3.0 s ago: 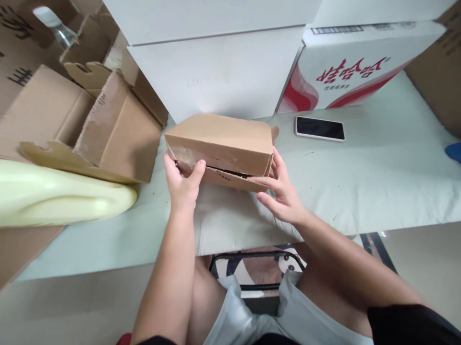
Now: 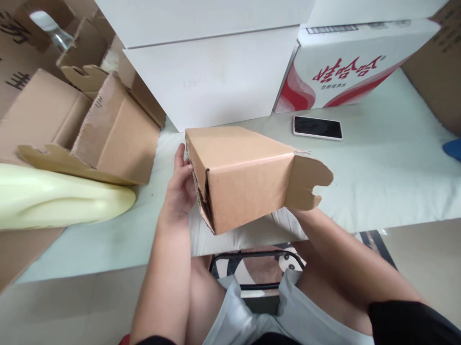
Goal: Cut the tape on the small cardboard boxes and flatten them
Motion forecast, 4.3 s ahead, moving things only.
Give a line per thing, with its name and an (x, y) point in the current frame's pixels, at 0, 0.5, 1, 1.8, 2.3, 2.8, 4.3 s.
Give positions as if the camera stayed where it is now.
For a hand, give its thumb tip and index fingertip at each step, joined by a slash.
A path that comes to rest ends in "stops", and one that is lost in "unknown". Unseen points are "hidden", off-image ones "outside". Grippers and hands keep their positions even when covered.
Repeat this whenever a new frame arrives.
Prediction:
small brown cardboard box: hidden (229, 168) (229, 171) (217, 162) (239, 163) (249, 153) (254, 153)
white utility knife: hidden hidden hidden (307, 148) (364, 163) (274, 220) (237, 207)

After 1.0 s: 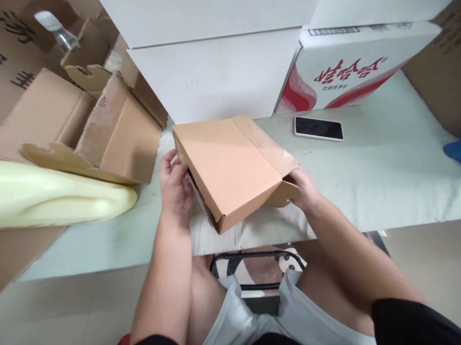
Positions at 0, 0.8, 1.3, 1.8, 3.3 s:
small brown cardboard box: (230, 171) (218, 162) (241, 163) (251, 153) (256, 153)
white utility knife: hidden (308, 149) (365, 163) (277, 219) (239, 206)
left hand: (188, 158)/(177, 153) (178, 162)/(160, 157) (206, 166)/(189, 156) (219, 172)/(197, 160) (224, 178)/(211, 159)

